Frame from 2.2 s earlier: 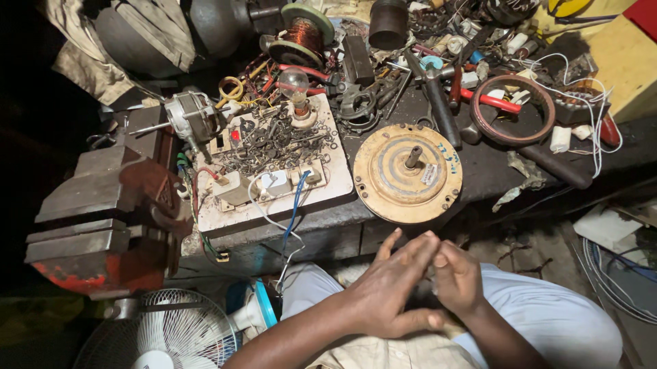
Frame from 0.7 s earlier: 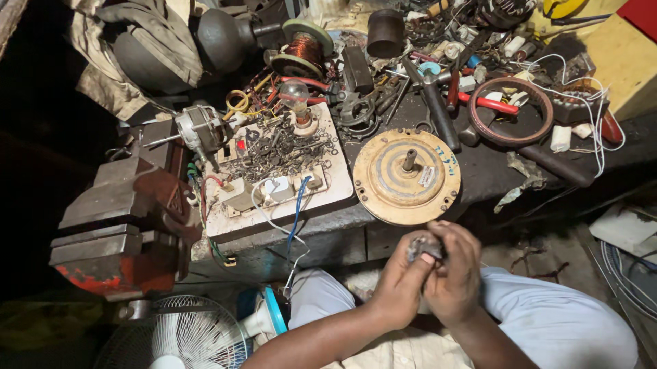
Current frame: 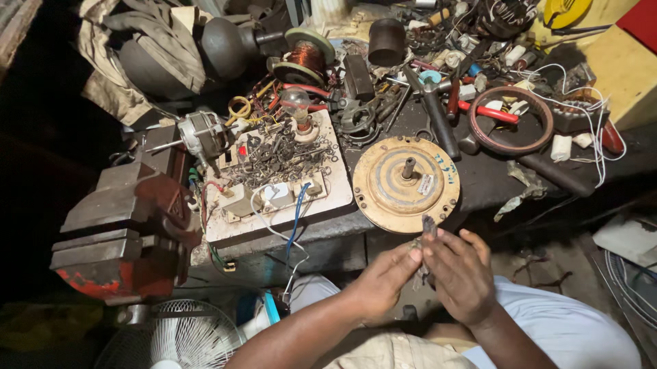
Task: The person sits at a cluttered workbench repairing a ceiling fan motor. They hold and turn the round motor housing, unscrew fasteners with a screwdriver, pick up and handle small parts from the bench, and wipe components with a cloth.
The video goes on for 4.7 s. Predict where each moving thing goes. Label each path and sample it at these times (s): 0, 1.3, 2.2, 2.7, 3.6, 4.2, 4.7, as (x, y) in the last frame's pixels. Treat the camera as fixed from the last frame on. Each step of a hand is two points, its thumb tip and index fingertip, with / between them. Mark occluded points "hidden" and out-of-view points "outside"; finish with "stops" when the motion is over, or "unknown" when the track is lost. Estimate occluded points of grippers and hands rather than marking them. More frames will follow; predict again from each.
red-handled screwdriver: (454, 94) (454, 94) (454, 94) (454, 94) (495, 77) (510, 218) (497, 224)
small dirty grey cloth: (427, 238) (424, 260) (440, 247) (467, 145) hidden hidden hidden
left hand: (418, 254)/(437, 248) (425, 261)/(415, 259) (398, 170)/(397, 166) (387, 184)/(375, 148) (400, 242)/(388, 165) (448, 234)/(447, 186) (446, 233)/(455, 189)
right hand: (435, 266)/(426, 246) (431, 279)/(438, 276) (464, 260)/(464, 234) (474, 158)/(474, 137) (512, 87)/(520, 64) (552, 221)/(564, 198) (546, 236)/(540, 216)

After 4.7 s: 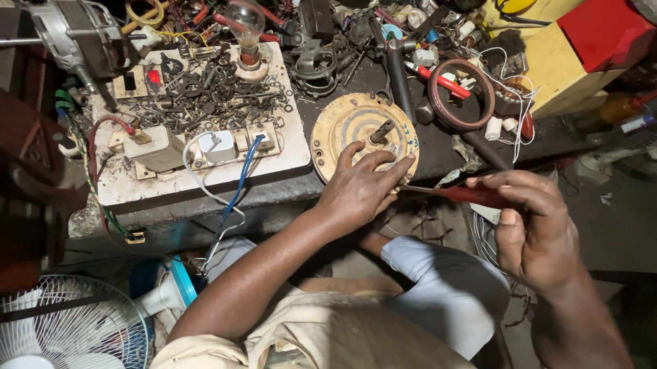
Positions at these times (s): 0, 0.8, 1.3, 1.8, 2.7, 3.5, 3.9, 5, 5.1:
red-handled screwdriver: (464, 194) (458, 182) (445, 187) (453, 194) (439, 195) (437, 192) (437, 192) (433, 193) (438, 190)
left hand: (393, 198)/(412, 154) (391, 201)/(412, 165) (389, 189)/(409, 165) (394, 189)/(406, 167) (390, 192)/(401, 167) (389, 195)/(388, 183) (390, 194)/(391, 181) (389, 194)/(396, 176) (389, 194)/(396, 176)
right hand: (505, 207)/(507, 188) (522, 189)/(490, 183) (482, 172)/(471, 175) (461, 207)/(469, 172) (458, 200)/(473, 189) (453, 193)/(469, 183) (452, 198)/(469, 184) (453, 210)/(453, 184) (466, 217)/(451, 185)

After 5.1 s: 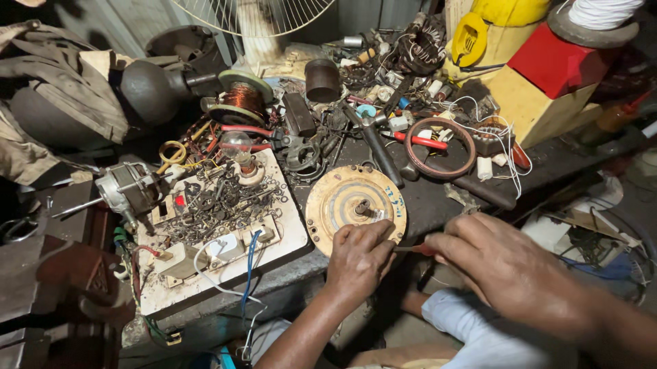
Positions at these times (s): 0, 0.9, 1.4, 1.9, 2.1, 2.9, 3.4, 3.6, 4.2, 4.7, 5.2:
right hand: (456, 271)/(432, 243) (441, 277)/(439, 234) (441, 278)/(438, 232) (441, 280)/(443, 234) (453, 283)/(443, 250) (450, 280)/(442, 242) (442, 276)/(447, 240) (443, 280)/(449, 246) (447, 281)/(444, 243) (448, 271)/(446, 247) (449, 287)/(439, 261)

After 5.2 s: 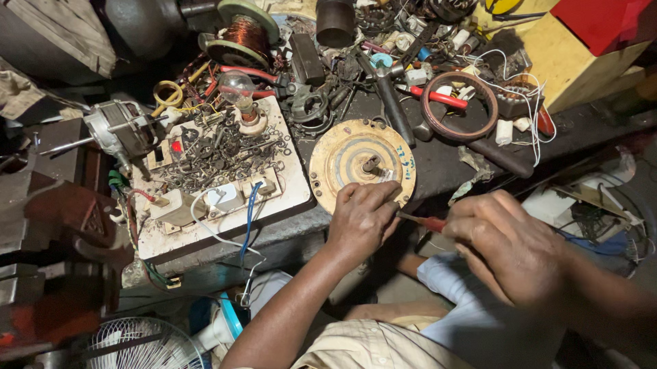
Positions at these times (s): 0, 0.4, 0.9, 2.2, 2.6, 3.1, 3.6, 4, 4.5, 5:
red-handled screwdriver: (434, 223) (450, 218) (488, 237) (409, 273) (411, 268) (411, 271) (410, 270) (401, 270) (406, 267) (443, 239)
small metal screw: hidden hidden hidden (389, 251) (383, 250) (384, 257) (380, 258) (367, 257) hidden hidden
left hand: (394, 220)/(394, 204) (398, 219)/(397, 207) (396, 214)/(394, 203) (381, 251)/(389, 255) (378, 257)/(384, 256) (377, 265)/(385, 260) (375, 260)/(387, 264) (362, 259)/(367, 254) (269, 160)/(267, 156) (361, 215)/(358, 203)
right hand: (458, 251)/(452, 225) (458, 240)/(467, 202) (493, 235)/(509, 219) (388, 256)/(392, 248) (388, 256)/(391, 244) (389, 264)/(389, 252) (386, 268)/(386, 252) (380, 267)/(378, 248) (387, 267)/(387, 249) (428, 242)/(439, 224)

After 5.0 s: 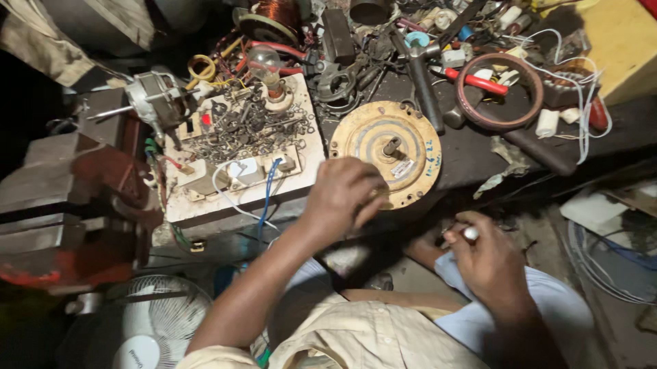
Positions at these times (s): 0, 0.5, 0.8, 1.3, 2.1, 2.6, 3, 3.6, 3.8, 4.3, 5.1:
red-handled screwdriver: (468, 233) (514, 222) (494, 211) (491, 214) (489, 216) (482, 199) (473, 209) (477, 206) (477, 202) (460, 209) (449, 224)
left hand: (382, 199)/(381, 187) (410, 209)/(406, 181) (407, 209)/(406, 182) (407, 210)/(405, 184) (408, 209)/(406, 187) (401, 202)/(377, 157) (404, 206)/(381, 165) (399, 202)/(380, 165) (411, 206)/(403, 175) (418, 203)/(434, 173) (403, 220)/(395, 189)
right hand: (452, 234)/(466, 217) (506, 228)/(588, 200) (489, 217)/(543, 182) (485, 219)/(535, 188) (481, 220)/(525, 189) (471, 205)/(518, 175) (467, 221)/(495, 189) (464, 213)/(506, 184) (472, 212)/(509, 177) (453, 215)/(496, 182) (456, 233)/(480, 210)

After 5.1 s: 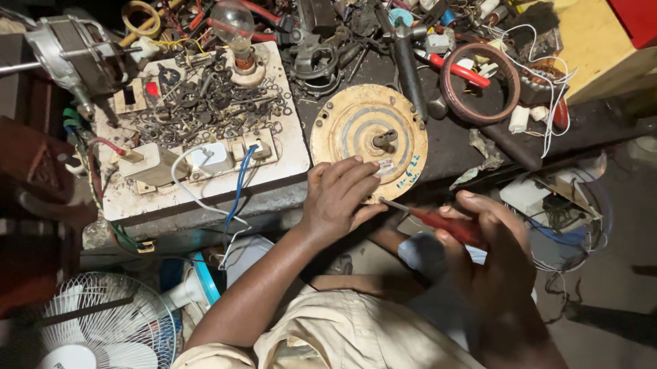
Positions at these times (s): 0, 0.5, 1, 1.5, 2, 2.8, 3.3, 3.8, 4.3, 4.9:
red-handled screwdriver: (443, 222) (429, 226) (435, 228) (435, 220) (434, 220) (438, 218) (438, 212) (435, 216) (440, 215) (442, 218)
left hand: (382, 211)/(376, 180) (380, 209)/(377, 195) (380, 208)/(381, 194) (381, 203)/(382, 190) (382, 202)/(382, 190) (382, 202)/(384, 188) (381, 201)/(384, 186) (383, 200)/(379, 186) (384, 200)/(379, 187) (383, 202)/(384, 188)
right hand: (445, 229)/(485, 212) (428, 239)/(457, 225) (431, 239)/(466, 220) (427, 234)/(469, 215) (434, 240)/(465, 213) (438, 230)/(470, 205) (437, 227)/(471, 199) (442, 230)/(471, 207) (445, 231)/(474, 202) (433, 227)/(473, 201)

